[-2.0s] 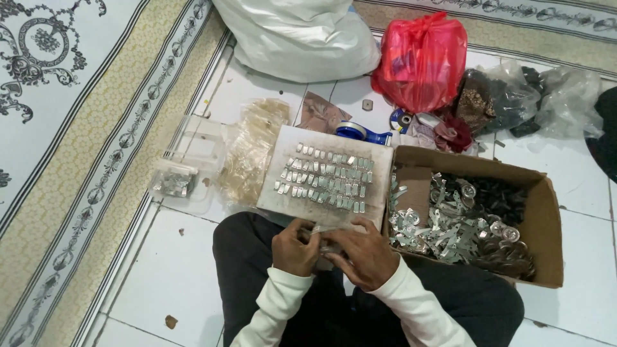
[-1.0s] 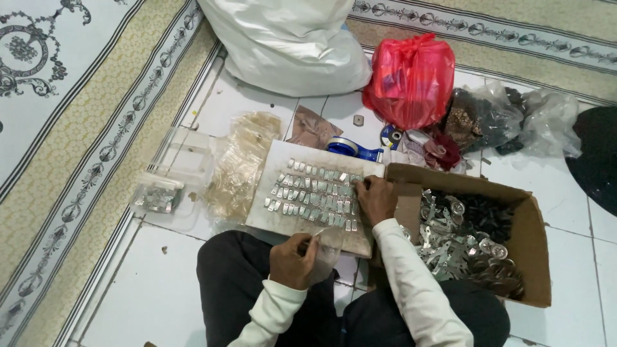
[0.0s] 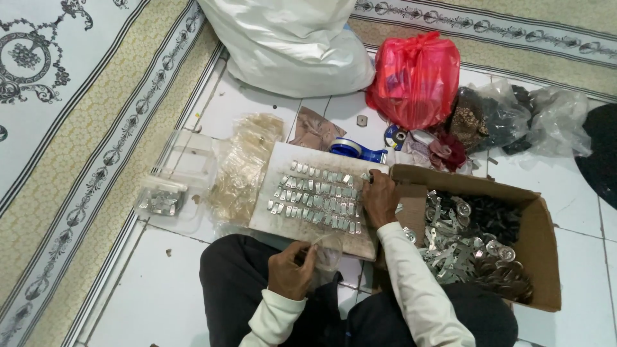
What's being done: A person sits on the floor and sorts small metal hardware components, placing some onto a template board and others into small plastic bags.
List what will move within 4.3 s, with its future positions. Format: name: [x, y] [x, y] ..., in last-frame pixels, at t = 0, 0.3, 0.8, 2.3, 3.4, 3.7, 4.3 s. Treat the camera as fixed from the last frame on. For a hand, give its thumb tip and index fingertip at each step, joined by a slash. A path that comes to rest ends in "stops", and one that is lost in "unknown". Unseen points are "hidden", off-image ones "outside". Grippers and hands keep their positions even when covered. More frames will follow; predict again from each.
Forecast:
small clear plastic bag: [326, 258] [326, 258] [327, 256] [286, 248] [279, 234] [286, 230] [285, 244]
small silver metal clip: [370, 176] [366, 181] [358, 190] hidden hidden hidden hidden
small silver metal clip: hidden hidden hidden [343, 174] [341, 176] [310, 186] hidden
left hand: [315, 249]/[311, 247] [314, 249]/[309, 247] [316, 243]/[311, 235] [273, 237]/[269, 225] [260, 220]/[261, 215] [270, 217]/[271, 213] [267, 230]/[268, 225]
right hand: [369, 183]/[372, 171] [366, 185]/[368, 180] [357, 197]/[362, 185] [341, 176]/[346, 173] [341, 177]/[342, 175] [308, 201]/[316, 186] [340, 185]/[343, 181]

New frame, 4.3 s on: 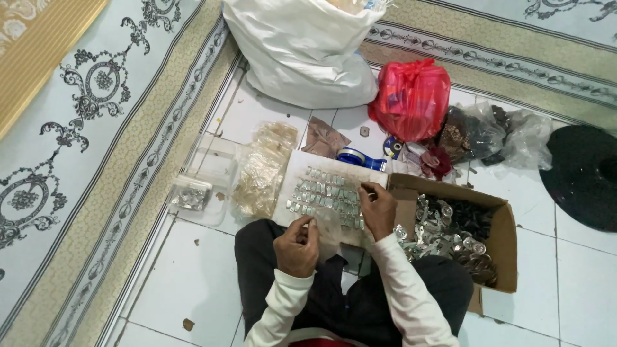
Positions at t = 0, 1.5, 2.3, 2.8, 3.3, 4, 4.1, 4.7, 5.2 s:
small clear plastic bag: [327, 233] [317, 235] [318, 242] [306, 243] [304, 244] [303, 242] [304, 241] [312, 240] [306, 244]
small silver metal clip: [361, 186] [346, 184] hidden hidden hidden hidden hidden hidden hidden
small silver metal clip: hidden hidden [328, 175] [326, 172] [329, 173] [330, 168] [330, 168] [310, 217] hidden
left hand: [313, 223]/[314, 219] [306, 228]/[303, 220] [307, 238]/[304, 231] [295, 238]/[293, 231] [294, 239]/[292, 232] [291, 235]/[289, 230] [292, 234]/[290, 229] [302, 230]/[300, 225] [294, 238]/[292, 232]
right hand: [360, 189]/[362, 185] [346, 192]/[349, 180] [323, 177]/[332, 176] [324, 175]/[329, 172] [328, 177]/[334, 176] [330, 172]/[333, 169] [330, 173]/[332, 168] [315, 226]/[313, 217] [305, 168]/[328, 169]

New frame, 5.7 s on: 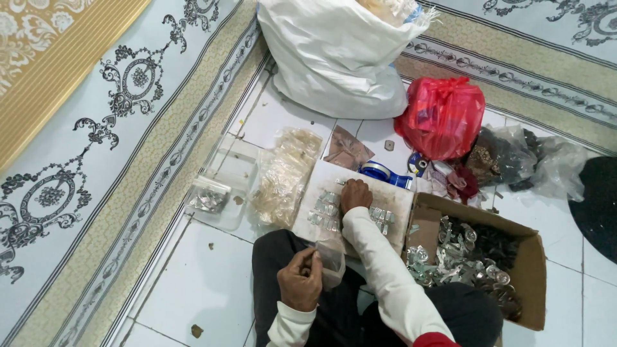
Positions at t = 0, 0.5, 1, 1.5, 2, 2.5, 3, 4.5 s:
small clear plastic bag: [331, 264] [332, 265] [339, 261] [351, 262] [348, 272] [345, 274] [344, 274] [351, 274]
small silver metal clip: [341, 182] [338, 180] [353, 177] hidden hidden hidden hidden hidden
left hand: [319, 257]/[316, 251] [321, 256]/[319, 251] [327, 250]/[326, 242] [336, 248]/[338, 246] [336, 262]/[334, 253] [333, 264]/[331, 255] [332, 264]/[331, 257] [339, 262]/[337, 254]
right hand: [349, 185]/[349, 186] [338, 184]/[340, 180] [351, 185]/[352, 176] [377, 244]/[374, 236] [379, 217]/[394, 215] [381, 217]/[391, 216] [381, 220]/[385, 214] [386, 221]/[385, 218]

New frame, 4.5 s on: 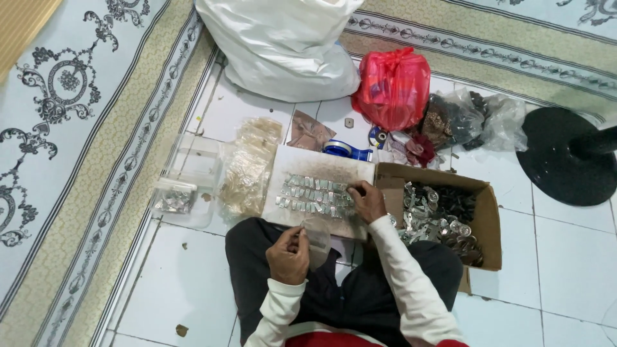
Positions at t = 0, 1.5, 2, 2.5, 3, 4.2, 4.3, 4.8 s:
small clear plastic bag: [317, 243] [319, 239] [312, 240] [309, 244] [306, 244] [313, 244] [312, 244] [302, 242]
small silver metal clip: hidden hidden [340, 188] [331, 183] [329, 181] [338, 182] [333, 183] [322, 177]
left hand: [304, 234]/[302, 227] [303, 232]/[305, 228] [298, 234]/[297, 228] [294, 235]/[293, 229] [291, 236]/[290, 231] [300, 237]/[298, 230] [298, 238]/[297, 231] [287, 237]/[286, 233]
right hand: [350, 192]/[349, 189] [344, 194]/[354, 193] [338, 189]/[340, 190] [325, 186]/[332, 183] [326, 185]/[331, 180] [338, 187]/[339, 181] [331, 187]/[336, 181] [323, 182]/[326, 179]

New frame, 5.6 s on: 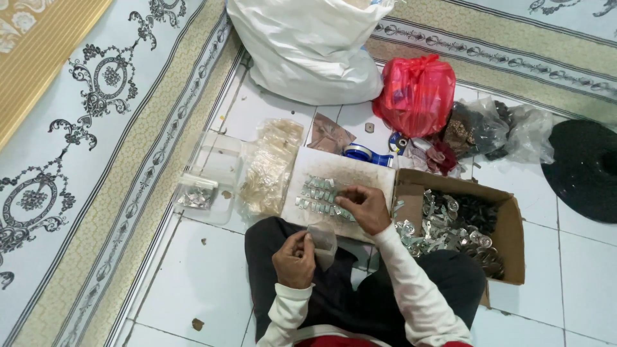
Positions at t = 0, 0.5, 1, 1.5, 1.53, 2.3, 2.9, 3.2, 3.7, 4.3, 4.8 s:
small silver metal clip: [338, 195] [331, 220] hidden hidden hidden hidden hidden hidden hidden hidden hidden
small silver metal clip: hidden hidden [331, 182] [331, 182] [331, 182] [331, 182] [319, 236] [315, 238] hidden hidden hidden
left hand: [309, 238]/[307, 233] [313, 239]/[312, 235] [305, 241]/[303, 236] [302, 243]/[301, 239] [302, 243]/[301, 239] [299, 244]/[298, 240] [311, 238]/[309, 234] [312, 241]/[311, 235] [303, 243]/[302, 238] [295, 244]/[295, 241] [296, 242]/[295, 240]
right hand: [338, 203]/[337, 196] [333, 224]/[334, 217] [326, 184]/[338, 184] [330, 185]/[337, 180] [329, 186]/[338, 180] [334, 187]/[333, 184] [327, 248]/[323, 239] [322, 249]/[315, 239] [316, 181]/[328, 182] [320, 180]/[322, 179] [326, 178]/[328, 174]

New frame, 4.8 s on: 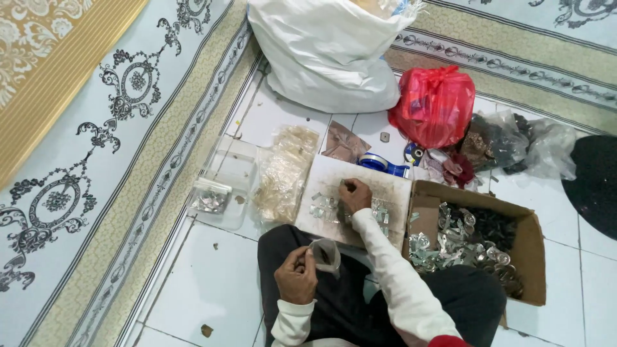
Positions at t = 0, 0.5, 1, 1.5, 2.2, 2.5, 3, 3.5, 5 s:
small clear plastic bag: [326, 257] [349, 260] stops
small silver metal clip: [344, 183] [348, 246] hidden hidden hidden hidden hidden hidden hidden
left hand: [311, 253]/[310, 250] [337, 250]/[336, 245] [336, 258]/[334, 253] stops
right hand: [342, 188]/[343, 184] [357, 260]/[353, 245] [382, 221]/[385, 203] [381, 215]/[385, 212] [387, 217]/[386, 210] [388, 214]/[389, 211] [385, 213]/[386, 208] [387, 217]/[386, 214] [383, 221]/[387, 219]

